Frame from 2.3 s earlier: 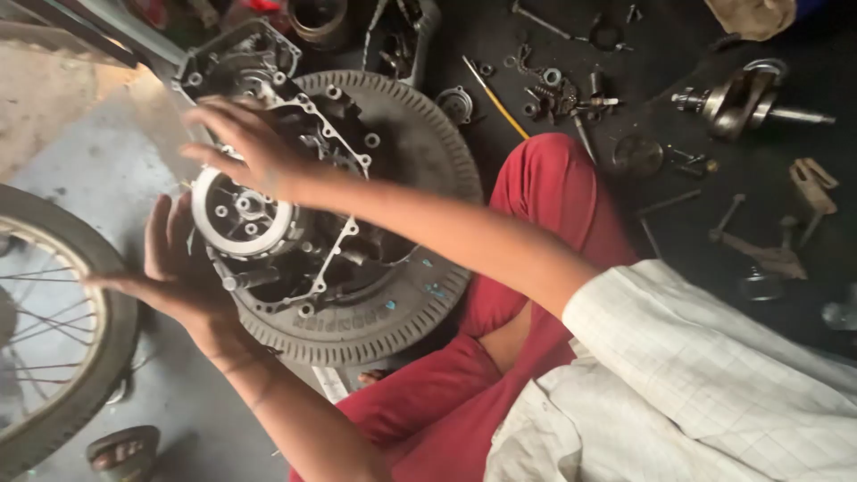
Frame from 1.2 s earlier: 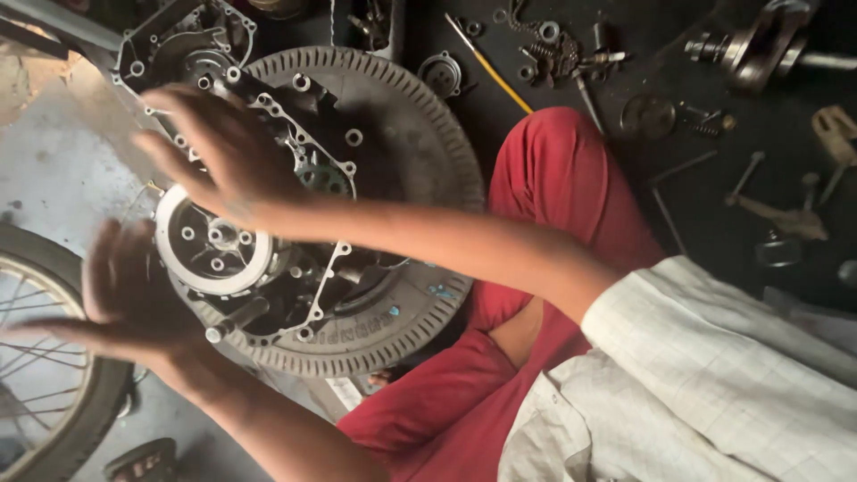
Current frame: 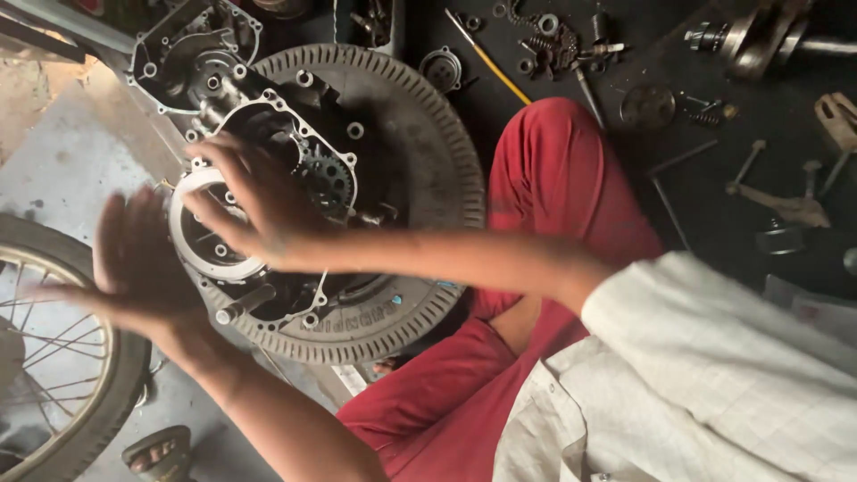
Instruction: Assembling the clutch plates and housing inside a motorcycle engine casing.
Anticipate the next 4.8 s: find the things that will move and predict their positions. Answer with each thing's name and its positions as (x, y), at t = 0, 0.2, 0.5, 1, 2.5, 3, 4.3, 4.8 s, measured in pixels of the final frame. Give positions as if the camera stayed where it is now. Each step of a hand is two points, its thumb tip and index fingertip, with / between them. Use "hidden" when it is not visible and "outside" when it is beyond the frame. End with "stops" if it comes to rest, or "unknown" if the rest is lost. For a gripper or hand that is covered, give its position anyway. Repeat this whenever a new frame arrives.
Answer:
round silver clutch assembly: (228, 221) (238, 229) (224, 232) (212, 223) (244, 186) (245, 186) (235, 214) (236, 226)
left hand: (24, 302)/(114, 198) (62, 253)/(167, 173) (89, 300)/(148, 210) (48, 338)/(131, 255) (306, 189)/(252, 187) (369, 178)/(267, 183) (224, 265)/(192, 246) (116, 262)/(136, 220)
right hand: (186, 198)/(187, 150) (197, 200)/(204, 148) (151, 200)/(159, 161) (118, 200)/(113, 167) (125, 121)/(162, 178) (115, 107)/(161, 171) (185, 223)/(150, 208) (179, 219)/(157, 176)

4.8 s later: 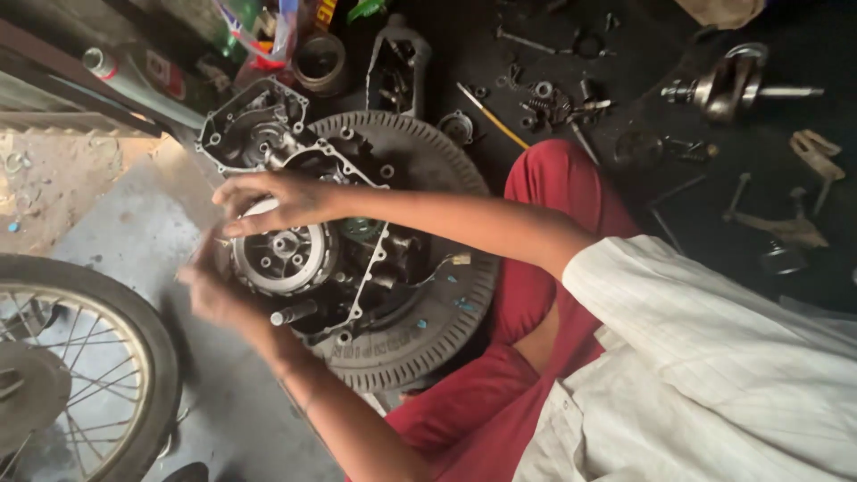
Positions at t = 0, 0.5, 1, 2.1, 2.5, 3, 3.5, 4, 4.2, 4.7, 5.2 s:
left hand: (185, 271)/(201, 237) (207, 229)/(239, 221) (228, 206)/(236, 218) (230, 205)/(228, 202) (242, 190)/(235, 188) (250, 228)/(240, 221) (263, 250)/(254, 238) (266, 243)/(232, 221) (276, 253)/(234, 242) (274, 264)/(270, 249) (258, 249)/(257, 248)
right hand: (238, 236)/(220, 202) (254, 218)/(233, 200) (273, 206)/(254, 180) (242, 216)/(209, 197) (264, 202)/(244, 170) (250, 192)/(234, 157) (259, 239)/(221, 233) (271, 223)/(253, 196) (282, 213)/(270, 181) (260, 234)/(238, 222) (251, 228)/(232, 206)

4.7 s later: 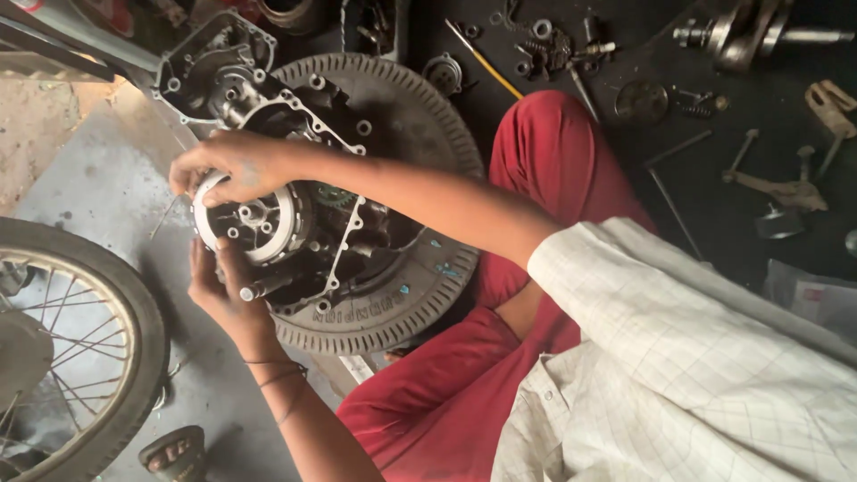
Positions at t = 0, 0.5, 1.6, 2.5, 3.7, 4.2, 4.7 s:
round silver clutch assembly: (248, 214) (231, 219) (258, 215) (246, 219) (237, 223) (232, 239) (231, 227)
left hand: (221, 241)/(218, 224) (204, 225)/(205, 223) (237, 229)/(236, 210) (228, 205)/(133, 190) (207, 203)/(194, 194) (204, 257)/(175, 242) (196, 241)/(185, 225)
right hand: (209, 206)/(182, 193) (200, 199)/(174, 175) (208, 215)/(176, 201) (251, 183)/(227, 144) (211, 184)/(190, 153) (193, 224)/(146, 189) (198, 231)/(168, 219)

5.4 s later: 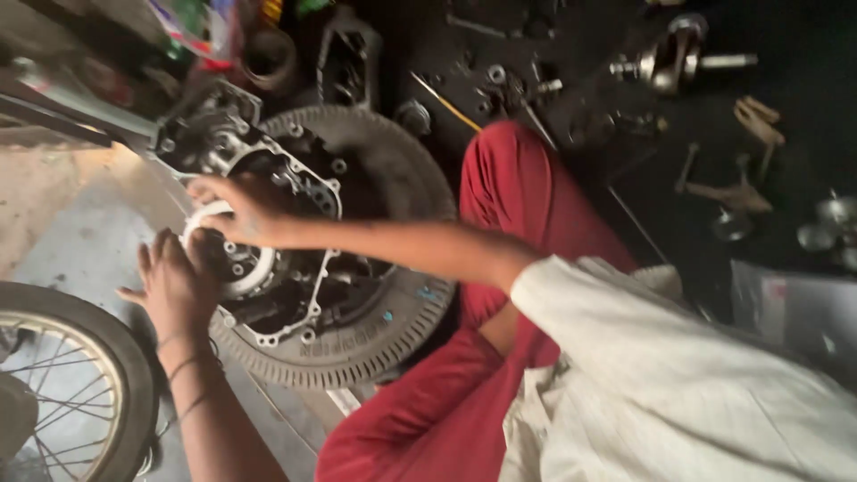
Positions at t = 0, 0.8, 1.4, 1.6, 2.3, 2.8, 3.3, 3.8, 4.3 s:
round silver clutch assembly: (232, 248) (242, 274) (230, 248) (226, 269) (225, 263) (235, 264) (229, 253) (229, 250) (231, 261)
left hand: (193, 235)/(175, 233) (218, 280)/(195, 271) (185, 246)/(165, 231) (188, 250)/(168, 243) (189, 242)/(159, 239) (228, 238)/(171, 219) (202, 244)/(175, 238) (191, 235)/(159, 240) (208, 241)/(167, 251)
right hand: (194, 219)/(179, 179) (192, 251)/(154, 210) (183, 241)/(166, 243) (207, 240)/(173, 234) (184, 237)/(155, 247) (227, 226)/(200, 221) (170, 225)/(156, 222) (181, 234)/(167, 235) (191, 221)/(179, 218)

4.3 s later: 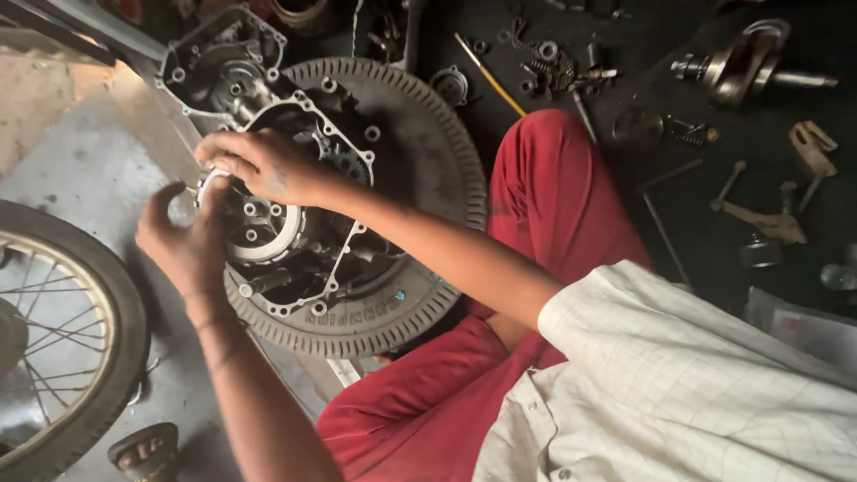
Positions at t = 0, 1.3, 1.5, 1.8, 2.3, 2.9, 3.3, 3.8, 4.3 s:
round silver clutch assembly: (250, 209) (270, 211) (267, 212) (266, 210) (263, 204) (270, 201) (275, 190) (268, 186) (295, 194)
left hand: (229, 184)/(184, 188) (215, 316)/(241, 287) (216, 304)/(260, 286) (219, 288)/(260, 279) (261, 237)/(244, 257) (268, 239)/(244, 255) (253, 196)/(232, 179) (239, 199)/(215, 185) (268, 177)/(214, 162)
right hand: (212, 160)/(199, 154) (236, 161)/(226, 158) (238, 159)/(230, 157) (236, 159)/(228, 154) (230, 186)/(207, 168) (237, 173)/(215, 156) (246, 166)/(221, 139) (239, 160)/(218, 152) (302, 166)/(293, 148)

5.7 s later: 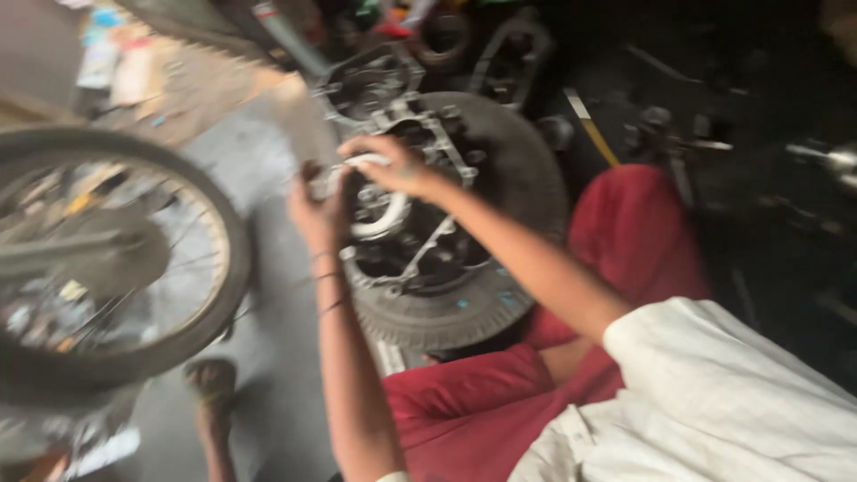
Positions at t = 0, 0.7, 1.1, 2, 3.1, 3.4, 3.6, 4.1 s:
round silver clutch assembly: (370, 197) (383, 197) (380, 203) (380, 196) (431, 202) stops
left hand: (347, 172)/(314, 163) (371, 169)/(320, 153) (353, 172)/(322, 166) (361, 157)/(326, 141) (254, 382)/(250, 373) (231, 392)/(232, 384) (228, 393)/(233, 386) outside
right hand: (361, 165)/(347, 153) (375, 157)/(372, 133) (363, 181)/(347, 162) (371, 167)/(361, 129) (584, 224)/(569, 214) (578, 223)/(565, 215) (582, 223)/(568, 217) (573, 212)/(559, 208)

